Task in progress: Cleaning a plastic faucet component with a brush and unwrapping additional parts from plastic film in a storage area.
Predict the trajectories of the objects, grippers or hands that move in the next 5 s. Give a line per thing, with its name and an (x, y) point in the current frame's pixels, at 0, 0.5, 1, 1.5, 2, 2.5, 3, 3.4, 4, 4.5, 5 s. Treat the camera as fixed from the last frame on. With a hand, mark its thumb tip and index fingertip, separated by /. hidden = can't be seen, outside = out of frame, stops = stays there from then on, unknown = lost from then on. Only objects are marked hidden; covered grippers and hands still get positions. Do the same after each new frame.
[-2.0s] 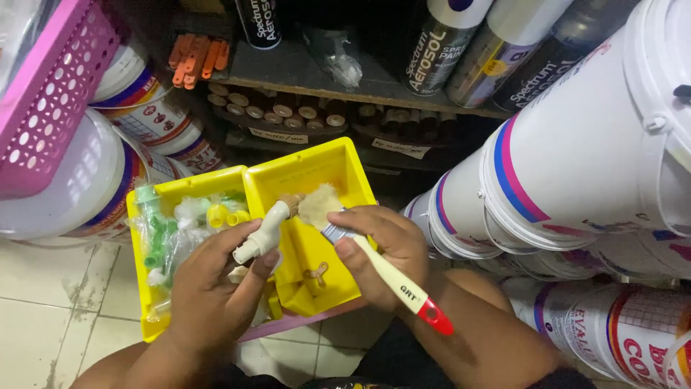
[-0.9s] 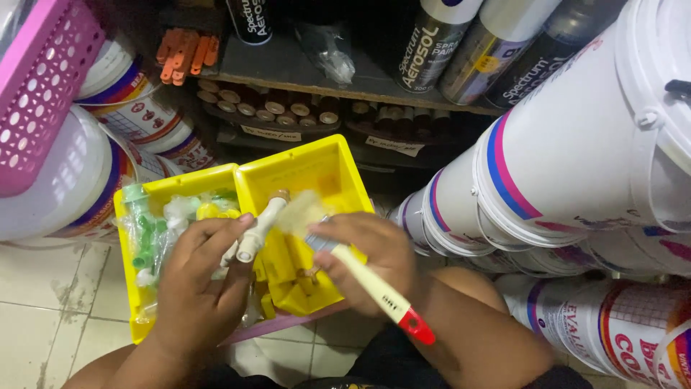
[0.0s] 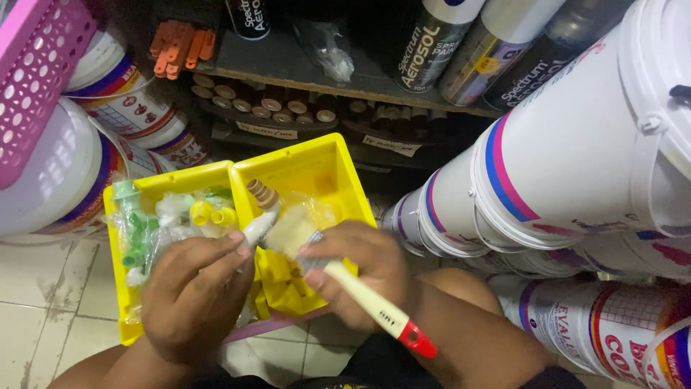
white plastic faucet with tan nozzle: (258, 226) (261, 229) (259, 230) (257, 230) (277, 244) (289, 260) (275, 247) (239, 230) (245, 212) stops
cream paintbrush with red handle tip: (352, 286) (331, 301) (351, 287) (354, 281) (348, 265) (352, 258) (357, 259) (358, 281) (371, 254) (353, 284) (410, 251)
left hand: (249, 253)/(246, 255) (252, 271)/(237, 267) (256, 265)/(237, 265) (254, 257)/(239, 247) (260, 267)/(254, 251) (264, 291)/(269, 278) (260, 264)/(250, 237) (241, 257)/(237, 235) (244, 237)/(241, 248) (244, 237)/(246, 266) (250, 232)/(256, 220)
right hand: (310, 277)/(304, 256) (288, 305)/(278, 280) (310, 284)/(299, 265) (316, 277)/(307, 255) (308, 258)/(321, 222) (303, 254)/(321, 210) (319, 250)/(327, 213) (306, 289)/(299, 245) (324, 250)/(331, 209) (306, 290)/(300, 250) (361, 249)/(345, 216)

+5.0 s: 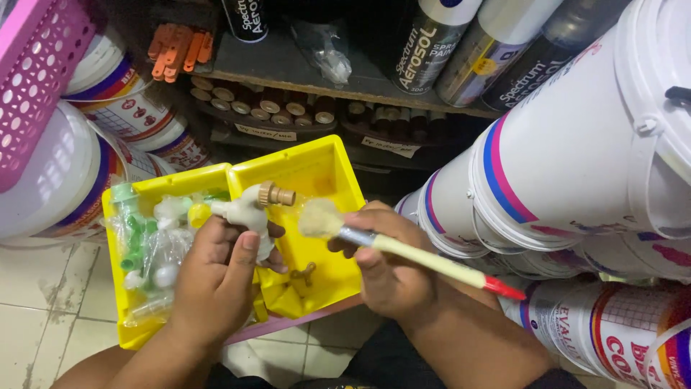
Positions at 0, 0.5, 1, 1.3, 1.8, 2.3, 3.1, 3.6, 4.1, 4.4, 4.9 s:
white plastic faucet with tan nozzle: (248, 213) (252, 217) (249, 223) (244, 222) (243, 229) (242, 230) (242, 224) (240, 225) (239, 223) (245, 219) (249, 219)
cream paintbrush with red handle tip: (410, 254) (400, 251) (407, 269) (402, 267) (405, 246) (399, 249) (397, 252) (389, 241) (395, 259) (390, 251) (342, 274)
left hand: (251, 235)/(258, 223) (252, 241)/(259, 236) (251, 247)/(257, 247) (244, 246)/(248, 245) (243, 254)/(246, 247) (244, 256)/(250, 243) (243, 247)/(237, 253) (239, 250)/(240, 242) (238, 245)/(236, 245) (245, 242)/(246, 239) (253, 243)/(252, 230)
right hand: (362, 252)/(346, 219) (342, 246)/(336, 215) (350, 263)/(339, 231) (348, 263)/(340, 231) (353, 244)/(343, 213) (348, 248)/(337, 221) (346, 246)/(341, 213) (339, 237)/(335, 206) (344, 253)/(339, 220) (340, 246)/(336, 216) (296, 271)/(296, 240)

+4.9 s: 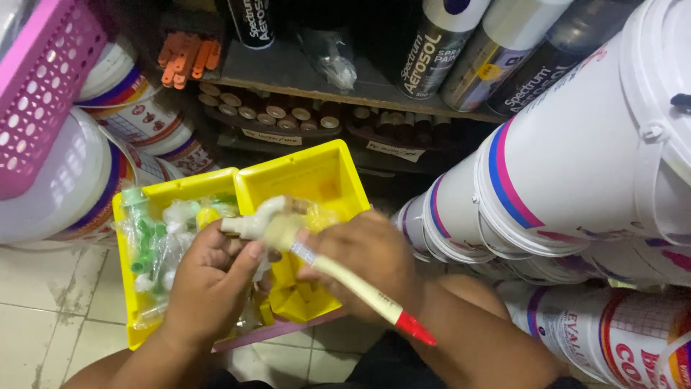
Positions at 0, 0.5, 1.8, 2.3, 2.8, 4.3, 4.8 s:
white plastic faucet with tan nozzle: (256, 225) (256, 221) (274, 236) (276, 240) (268, 229) (238, 220) (249, 217)
cream paintbrush with red handle tip: (348, 280) (346, 277) (390, 246) (372, 288) (357, 272) (363, 261) (368, 230)
left hand: (259, 248)/(258, 235) (256, 245)/(255, 231) (261, 266)/(257, 236) (257, 264)/(267, 246) (250, 266)/(261, 245) (207, 223)/(196, 231) (231, 228)/(211, 200)
right hand: (302, 277)/(303, 247) (300, 277)/(294, 246) (341, 237)/(337, 211) (326, 287)/(319, 254) (315, 259)/(314, 229) (323, 247)/(322, 217) (323, 222)/(326, 195)

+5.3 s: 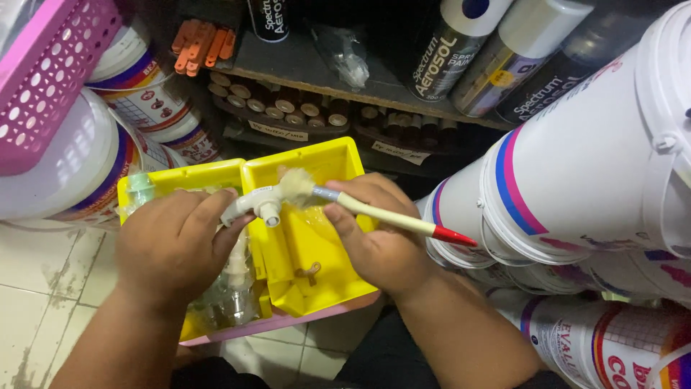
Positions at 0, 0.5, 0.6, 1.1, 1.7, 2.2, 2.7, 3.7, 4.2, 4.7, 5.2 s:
white plastic faucet with tan nozzle: (262, 202) (264, 207) (269, 205) (277, 216) (282, 221) (277, 215) (261, 211) (262, 211) (259, 208) (260, 215) (259, 216)
cream paintbrush with red handle tip: (377, 214) (377, 227) (380, 217) (361, 244) (353, 239) (381, 234) (375, 223) (379, 217) (370, 223) (385, 215) (385, 212)
left hand: (251, 216)/(229, 196) (249, 219)/(228, 202) (252, 216)/(233, 201) (243, 213)/(248, 214) (235, 220)/(257, 216) (247, 218)/(243, 206) (248, 225)/(225, 206) (251, 227)/(228, 206) (248, 223)/(224, 203) stops
right hand: (331, 212)/(329, 185) (329, 234)/(327, 207) (333, 216)/(336, 189) (320, 241)/(320, 213) (317, 239)/(314, 208) (341, 225)/(348, 192) (333, 219)/(334, 190) (341, 212)/(337, 186) (333, 224)/(328, 195) (349, 209)/(344, 182) (353, 213)/(344, 186)

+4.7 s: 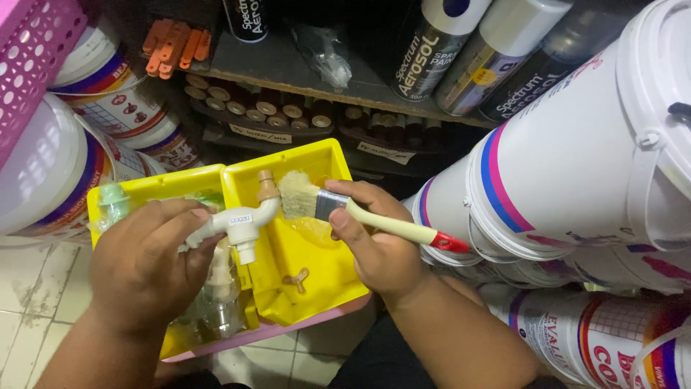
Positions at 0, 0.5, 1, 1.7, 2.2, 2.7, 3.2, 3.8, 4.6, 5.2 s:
white plastic faucet with tan nozzle: (243, 224) (241, 225) (241, 216) (243, 218) (256, 228) (258, 216) (249, 224) (231, 219) (219, 229) (213, 223)
cream paintbrush with red handle tip: (373, 219) (372, 217) (356, 236) (367, 223) (377, 253) (341, 302) (334, 313) (352, 285) (353, 272) (354, 281)
left hand: (223, 234)/(200, 215) (226, 234)/(202, 216) (224, 227)/(213, 202) (230, 232)/(216, 204) (240, 253)/(226, 222) (241, 253)/(260, 259) (225, 276)/(251, 265) (241, 247)/(255, 233) (244, 248)/(254, 228) (235, 248)/(252, 225)
right hand: (336, 215)/(330, 187) (339, 219)/(329, 191) (315, 241)/(302, 214) (326, 220)/(326, 187) (332, 247)/(329, 209) (300, 295)/(293, 269) (291, 312)/(282, 283) (306, 281)/(300, 251) (310, 263)/(307, 233) (307, 271)/(305, 242)

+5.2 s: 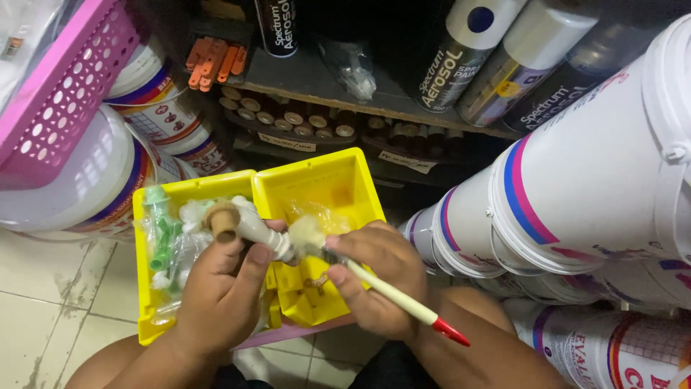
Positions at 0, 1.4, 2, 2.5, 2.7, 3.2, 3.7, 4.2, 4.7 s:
white plastic faucet with tan nozzle: (244, 224) (250, 208) (138, 163) (142, 176) (159, 167) (194, 178) (192, 184) (220, 181) (202, 171)
cream paintbrush with red handle tip: (377, 283) (389, 276) (387, 233) (388, 236) (391, 234) (409, 228) (428, 248) (432, 231) (424, 218)
yellow bin full of wrapped faucets: (201, 255) (201, 255) (203, 260) (204, 261) (218, 262) (246, 270) (254, 271) (250, 270) (244, 265)
nearly empty yellow bin: (323, 236) (323, 236) (323, 236) (323, 236) (336, 235) (367, 238) (385, 246) (381, 245) (377, 250)
left hand: (264, 248)/(279, 227) (270, 227)/(278, 209) (150, 185)/(151, 202) (154, 196)/(158, 206) (175, 187)/(178, 197) (210, 197)/(207, 206) (210, 210)/(210, 206) (226, 204)/(218, 214) (207, 190)/(206, 203)
right hand: (332, 272)/(330, 244) (345, 267)/(341, 238) (346, 223)/(343, 205) (347, 227)/(344, 209) (352, 224)/(349, 208) (379, 216)/(368, 205) (395, 232)/(383, 203) (399, 211)/(392, 192) (396, 204)/(389, 197)

